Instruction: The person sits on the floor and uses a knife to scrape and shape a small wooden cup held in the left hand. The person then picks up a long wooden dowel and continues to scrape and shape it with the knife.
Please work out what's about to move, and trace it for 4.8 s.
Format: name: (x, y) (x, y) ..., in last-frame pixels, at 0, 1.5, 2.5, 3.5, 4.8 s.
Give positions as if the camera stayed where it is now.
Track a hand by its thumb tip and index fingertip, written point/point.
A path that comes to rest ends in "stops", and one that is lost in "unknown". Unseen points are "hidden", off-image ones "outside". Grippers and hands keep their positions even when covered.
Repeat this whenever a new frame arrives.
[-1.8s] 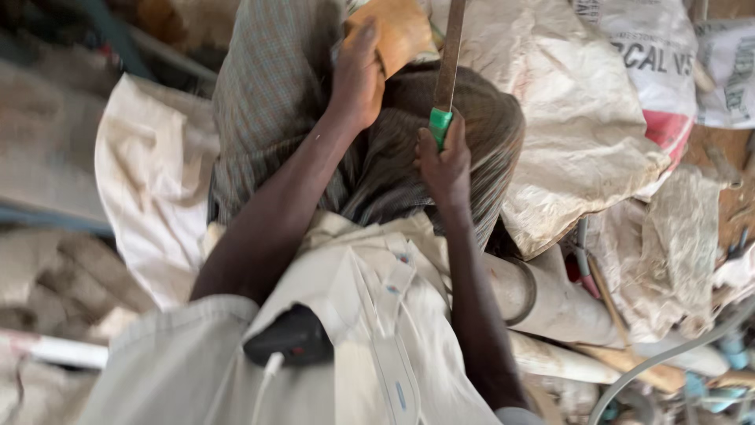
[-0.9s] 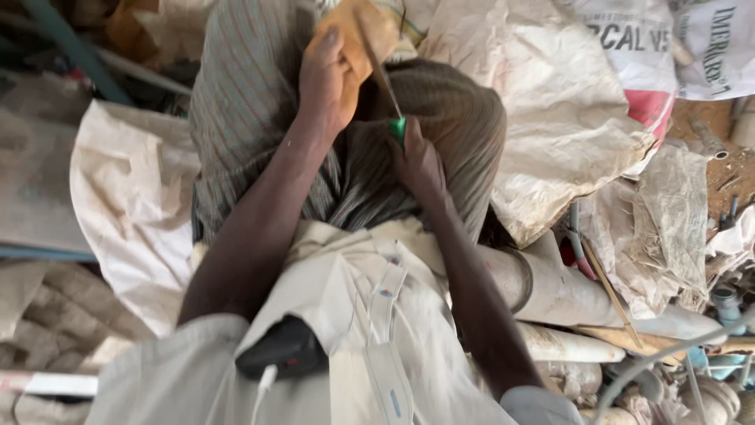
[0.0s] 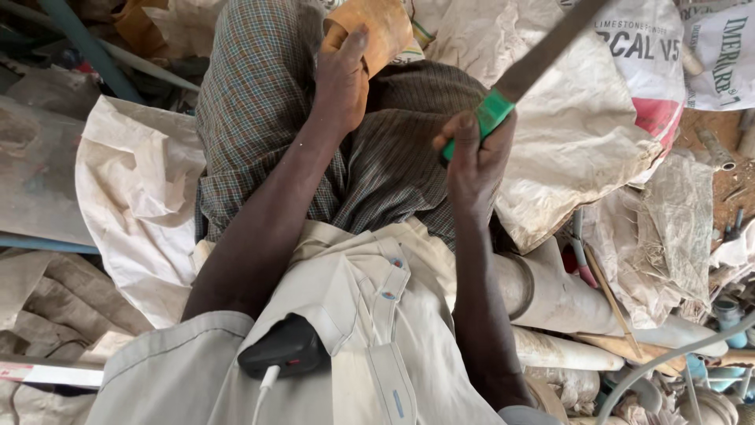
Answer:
tan cup-like pipe fitting: (369, 31) (368, 8) (371, 18) (385, 21) (363, 39)
green-handled knife: (505, 92) (462, 92) (438, 95) (424, 97) (398, 96)
left hand: (356, 33)/(365, 15) (385, 43)/(387, 22) (357, 36)/(352, 12) (353, 31)/(354, 21) (349, 36)/(353, 17)
right hand: (463, 121)/(467, 104) (442, 130)/(458, 105) (426, 133)/(441, 112) (413, 135)/(420, 117) (396, 120)/(413, 90)

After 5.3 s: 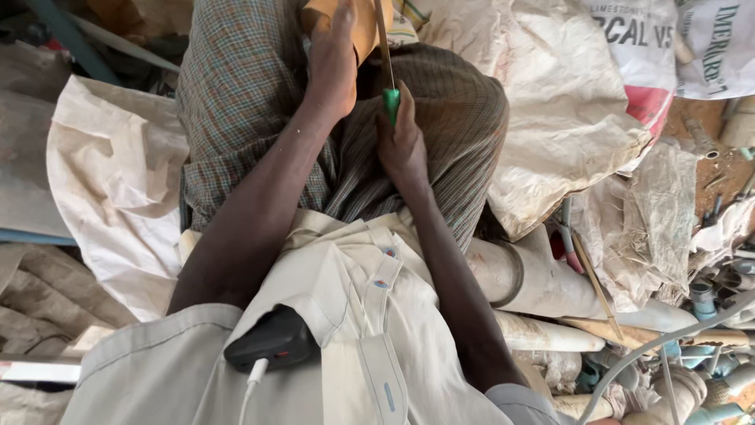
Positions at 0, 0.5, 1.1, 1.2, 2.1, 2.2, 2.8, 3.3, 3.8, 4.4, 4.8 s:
tan cup-like pipe fitting: (349, 21) (363, 25) (355, 20) (374, 17) (347, 17) (360, 16) (369, 22) (352, 17) (342, 26) (394, 26) (387, 38)
green-handled knife: (390, 84) (398, 80) (389, 78) (407, 77) (443, 44) (452, 56) (403, 96) (388, 89) (395, 90) (376, 103) (382, 92)
left hand: (347, 21)/(351, 0) (361, 24)/(367, 14) (366, 27)/(369, 11) (370, 31)/(366, 21) (362, 31)/(375, 26) (366, 35)/(373, 36) (362, 20)/outside (367, 24)/(364, 23) (331, 10)/outside (375, 23)/(375, 1) (377, 26)/(392, 17)
right hand: (386, 115)/(407, 82) (384, 106)/(408, 74) (385, 108)/(406, 72) (390, 108)/(412, 79) (429, 94)/(453, 66) (433, 88)/(445, 64) (399, 124)/(409, 101) (386, 112)/(410, 81) (381, 122)/(394, 99) (359, 121)/(360, 116) (397, 96)/(368, 115)

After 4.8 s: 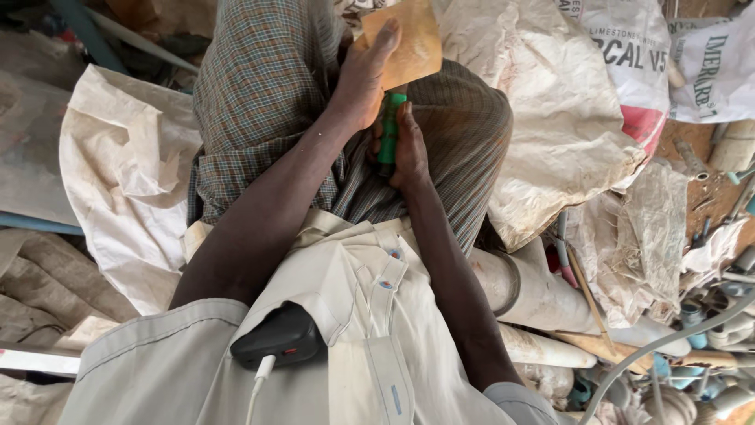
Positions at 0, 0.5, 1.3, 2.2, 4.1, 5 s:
tan cup-like pipe fitting: (403, 44) (400, 51) (402, 58) (393, 63) (390, 74) (396, 70)
green-handled knife: (396, 96) (400, 99) (425, 103) (431, 104) (429, 94) (435, 86)
left hand: (394, 32)/(408, 24) (363, 31)/(384, 22) (365, 30)/(384, 23) (354, 21)/(372, 21) unknown
right hand: (411, 100)/(382, 118) (398, 107)/(393, 88) (437, 99)/(416, 84) (425, 100)/(408, 105) (416, 89)/(414, 79) (416, 89)/(416, 74)

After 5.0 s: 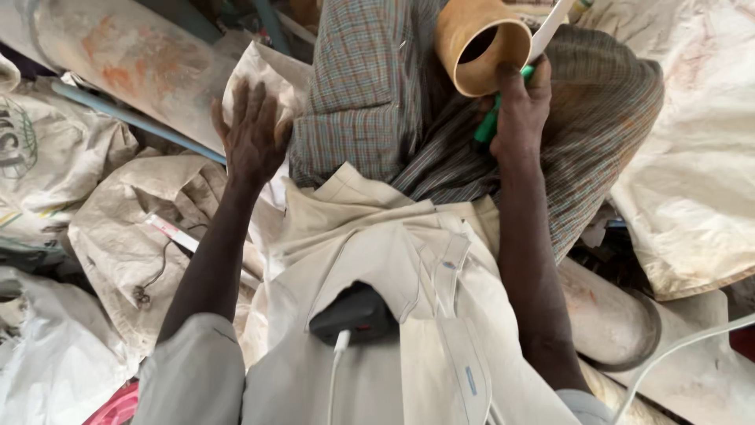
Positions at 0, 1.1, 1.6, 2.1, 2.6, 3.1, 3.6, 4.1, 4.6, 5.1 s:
tan cup-like pipe fitting: (483, 46) (472, 49) (597, 69) (589, 86) (661, 119) (720, 167) (676, 247) (653, 243) (675, 269) (623, 253)
green-handled knife: (530, 61) (520, 65) (576, 133) (568, 145) (613, 178) (667, 219) (637, 283) (615, 277) (629, 300) (591, 286)
left hand: (288, 124)/(270, 103) (289, 109)/(275, 83) (385, 78)/(383, 71) (419, 70)/(424, 44) (466, 116)/(433, 108) (493, 73)/(500, 72) (522, 86)/(529, 76) (513, 79)/(518, 66) (498, 111)/(502, 90) (529, 111)/(511, 105)
right hand: (503, 65)/(509, 50) (496, 65)/(509, 50) (598, 99)/(607, 77) (591, 117)/(602, 98) (659, 161)/(641, 132) (694, 223)/(684, 216) (665, 269)/(654, 262) (636, 274)/(626, 257) (650, 280)/(626, 257) (604, 269)/(596, 259)

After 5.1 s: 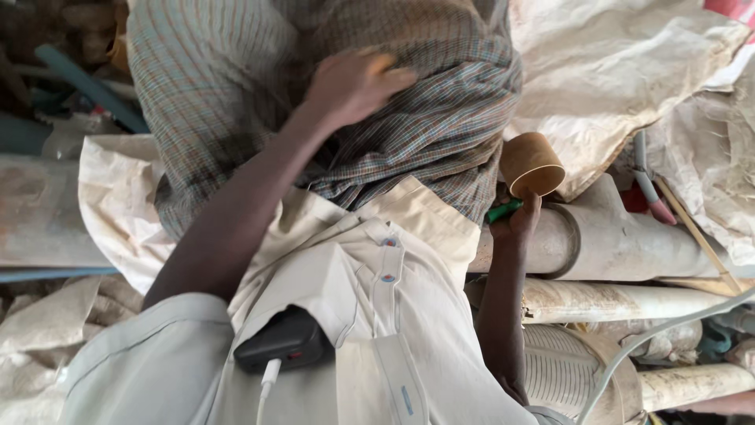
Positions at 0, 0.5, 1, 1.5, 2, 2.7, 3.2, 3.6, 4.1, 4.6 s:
tan cup-like pipe fitting: (532, 165) (523, 164) (522, 148) (514, 153) (520, 155) (515, 153) stops
green-handled knife: (519, 204) (512, 203) (509, 189) (503, 192) (507, 194) (502, 190) stops
left hand: (401, 77)/(384, 74) (337, 33)/(332, 37) (134, 187)/(148, 209) (318, 116)/(313, 97) (399, 98)/(369, 97) (155, 99)/(153, 97) (368, 82)/(348, 73) (380, 114)/(368, 90) (390, 113)/(383, 95) (396, 105)/(390, 111)
right hand: (523, 186)/(514, 180) (518, 187)/(515, 176) (514, 177)/(512, 168) stops

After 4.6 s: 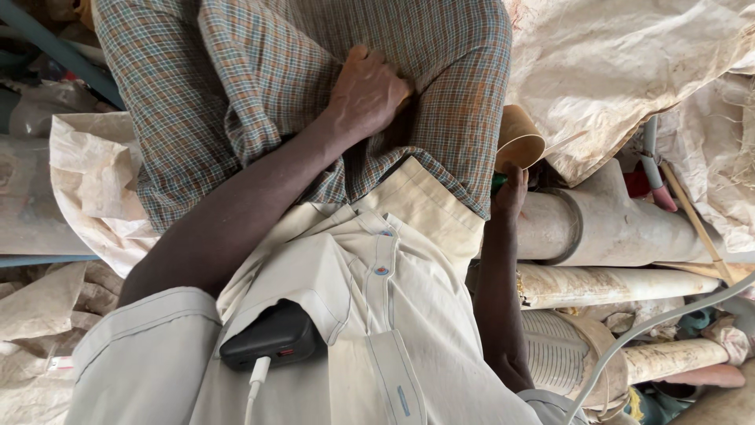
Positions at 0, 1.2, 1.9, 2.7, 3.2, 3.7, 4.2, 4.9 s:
tan cup-like pipe fitting: (519, 138) (575, 69) (281, 7) outside outside outside outside outside
green-handled knife: (501, 178) (557, 147) (381, 96) (360, 81) (330, 96) (337, 88) (354, 72) (316, 110)
left hand: (394, 92)/(388, 98) (335, 89)/(341, 38) (203, 19)/outside outside outside outside outside outside
right hand: (511, 166)/(510, 161) (585, 115)/(588, 95) (358, 131)/(366, 97) (370, 115)/(377, 78) (359, 137)/(349, 86) (351, 120)/(346, 80) (355, 108)/(364, 59) (318, 137)/(321, 88)

